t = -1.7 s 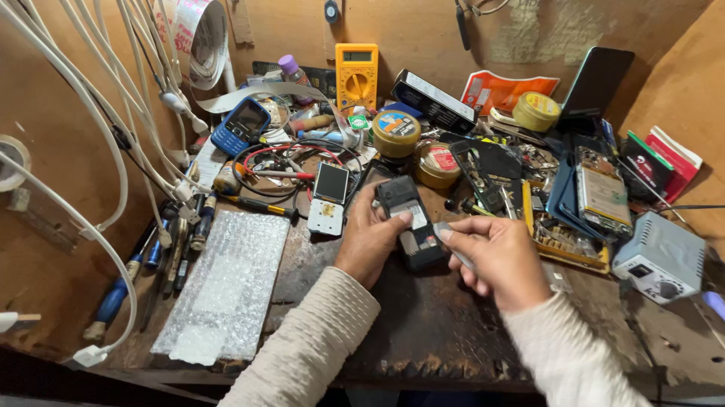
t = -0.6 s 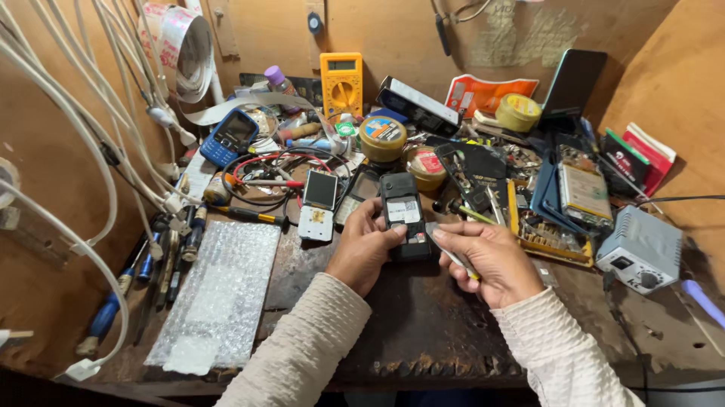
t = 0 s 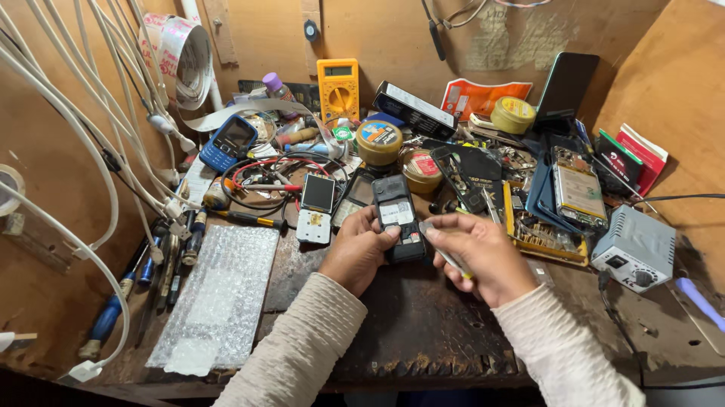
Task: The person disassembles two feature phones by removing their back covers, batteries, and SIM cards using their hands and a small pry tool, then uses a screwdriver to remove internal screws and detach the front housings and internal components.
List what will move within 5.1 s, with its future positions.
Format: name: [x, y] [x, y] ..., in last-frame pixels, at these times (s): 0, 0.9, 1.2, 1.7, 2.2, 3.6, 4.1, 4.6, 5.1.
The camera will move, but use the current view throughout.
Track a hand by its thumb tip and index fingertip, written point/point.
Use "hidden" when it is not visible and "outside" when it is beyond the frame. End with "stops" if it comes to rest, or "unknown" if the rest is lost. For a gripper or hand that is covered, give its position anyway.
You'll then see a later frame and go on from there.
black phone rear housing: [395, 210] [394, 205] [395, 203] [396, 207] [393, 203] [400, 226] stops
phone circuit board with screen: [397, 215] [396, 210] [398, 208] [398, 212] [395, 209] [403, 233] stops
flat metal pry tool with yellow tip: [446, 252] [447, 246] [432, 234] [449, 261] [442, 246] [444, 236] [443, 228] [440, 229] [444, 247]
left hand: [399, 229]/[400, 212] [397, 224]/[391, 206] [400, 226]/[391, 205] [398, 224]/[398, 206] [395, 223]/[392, 205] [393, 209]/[396, 191] stops
right hand: [432, 234]/[427, 225] [431, 233]/[435, 216] [430, 238]/[433, 230] [436, 239]/[432, 237] [430, 236]/[434, 222] [439, 226]/[434, 224] [429, 216]/[435, 208] [426, 215]/[431, 206] [435, 222]/[430, 222]

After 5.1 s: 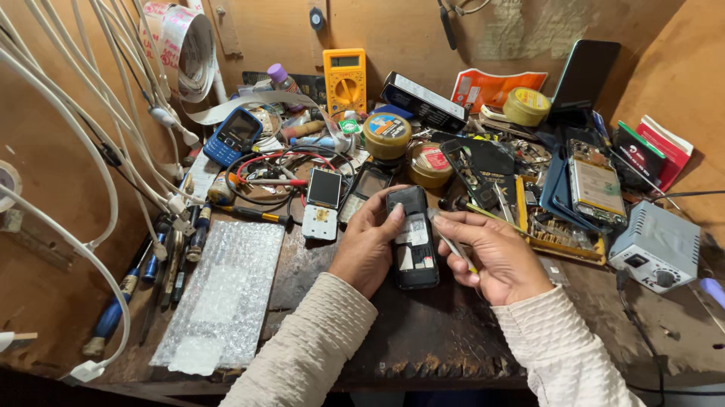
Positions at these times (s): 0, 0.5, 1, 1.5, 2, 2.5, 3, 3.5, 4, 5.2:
black phone rear housing: [411, 225] [416, 228] [444, 211] [429, 242] [430, 244] [429, 245] [429, 245] [432, 248] [432, 247] [438, 207]
phone circuit board with screen: [413, 232] [416, 234] [445, 211] [424, 236] stops
flat metal pry tool with yellow tip: [453, 245] [476, 239] [486, 248] [496, 258] [439, 204] [446, 212] [453, 220] [459, 228] [459, 245] [486, 221]
left hand: [402, 207]/[409, 188] [402, 205]/[414, 204] [395, 199]/[411, 188] [399, 210]/[403, 192] [402, 212]/[409, 192] [403, 211]/[408, 192] [403, 213]/[408, 194] [405, 212]/[414, 197] [383, 196]/[411, 196] [413, 217]/[416, 183]
right hand: [444, 220]/[438, 219] [467, 204]/[466, 223] [474, 230]/[467, 239] [490, 219]/[474, 240] [439, 207]/[440, 195] [435, 207]/[437, 195] [431, 207]/[434, 197] [447, 212]/[441, 210] [421, 273]/[449, 224] [451, 231]/[473, 256]

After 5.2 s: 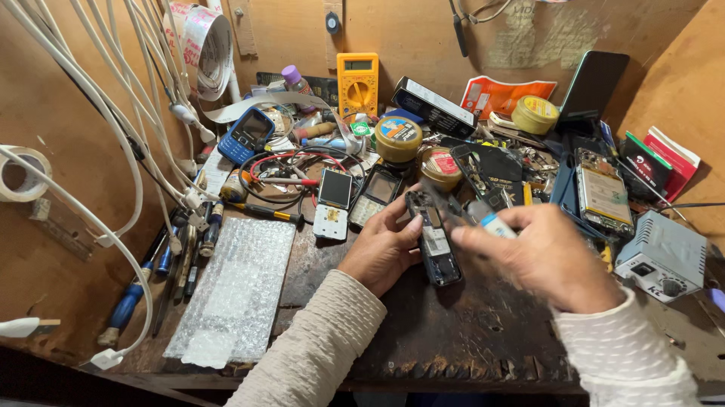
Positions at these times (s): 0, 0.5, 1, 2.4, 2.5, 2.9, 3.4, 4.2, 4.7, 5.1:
black phone rear housing: [447, 210] [481, 217] [482, 219] [475, 211] stops
flat metal pry tool with yellow tip: [495, 225] [517, 237] [517, 240] [475, 254] [474, 255] [469, 256] [469, 257] [469, 259] [472, 259] [484, 255]
left hand: [422, 219]/[425, 186] [413, 221]/[422, 198] [411, 219]/[421, 200] [408, 217]/[419, 196] [409, 220]/[418, 194] [415, 220]/[425, 203] [421, 223]/[427, 210] [422, 229]/[427, 210] [419, 226]/[421, 204] [415, 215]/[419, 201]
right hand: [460, 234]/[480, 260] [485, 248]/[521, 256] [482, 252]/[526, 247] [450, 253]/[460, 276] [450, 255]/[458, 277] [443, 255]/[456, 279] [443, 257]/[453, 279] [443, 257]/[453, 278] [447, 261]/[453, 278] [455, 260]/[462, 278]

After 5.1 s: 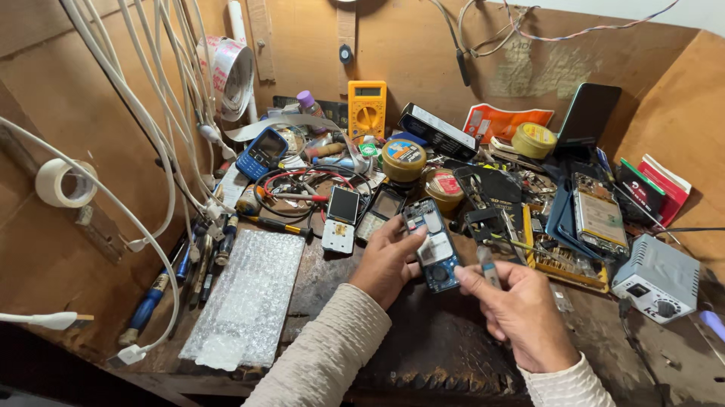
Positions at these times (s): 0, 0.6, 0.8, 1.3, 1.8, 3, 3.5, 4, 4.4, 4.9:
phone circuit board with screen: [433, 246] [434, 242] [434, 243] [434, 246] [436, 246] [424, 252] [423, 254] [420, 256] [399, 244] [391, 241]
black phone front housing: hidden hidden hidden hidden hidden [436, 258] [432, 242] [446, 239] [474, 216] [438, 250]
flat metal pry tool with yellow tip: [489, 269] [484, 241] [470, 235] [450, 225] [448, 222] [455, 249] [484, 242] [497, 246] [534, 234] [475, 235]
left hand: [423, 230]/[427, 217] [417, 235]/[418, 217] [417, 235]/[419, 216] [418, 236]/[415, 206] [419, 236]/[415, 205] [421, 217]/[427, 220] [416, 218]/[425, 220] [405, 213]/[428, 215] [366, 197]/[411, 192] [357, 198]/[404, 188]
right hand: [461, 273]/[467, 291] [482, 244]/[473, 266] [473, 244]/[477, 237] [452, 228]/[456, 216] [453, 227]/[455, 222] [447, 233]/[442, 231] [454, 251]/[456, 253] [460, 244]/[465, 251] [497, 224]/[499, 235] [448, 240]/[469, 227]

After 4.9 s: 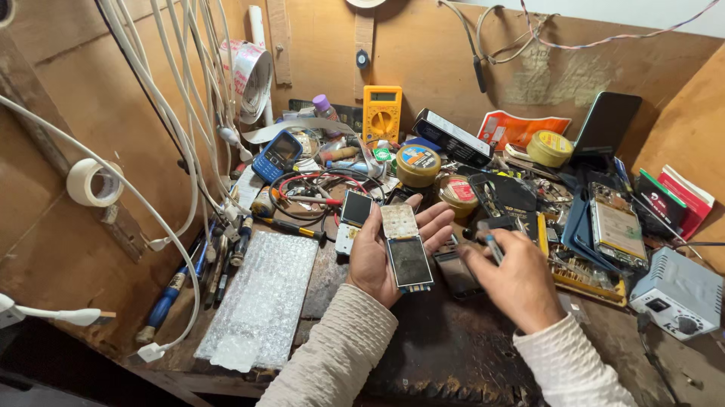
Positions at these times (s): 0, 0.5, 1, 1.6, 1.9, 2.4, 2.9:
phone circuit board with screen: [406, 248] [406, 242] [406, 235] [432, 272] [427, 277] [424, 260] [425, 256]
flat metal pry tool with yellow tip: [493, 244] [485, 277] stops
left hand: [372, 203]/[420, 195] [370, 201]/[406, 197] [360, 198]/[397, 183] [431, 281]/[422, 222] [418, 303]/[422, 257] [415, 285]/[404, 243] [419, 281]/[407, 245]
right hand: [463, 248]/[485, 235] [416, 282]/[439, 238] [416, 284]/[441, 228] [457, 301]/[474, 217] [458, 300]/[461, 214] [503, 230]/[504, 230] [574, 208]/[577, 207]

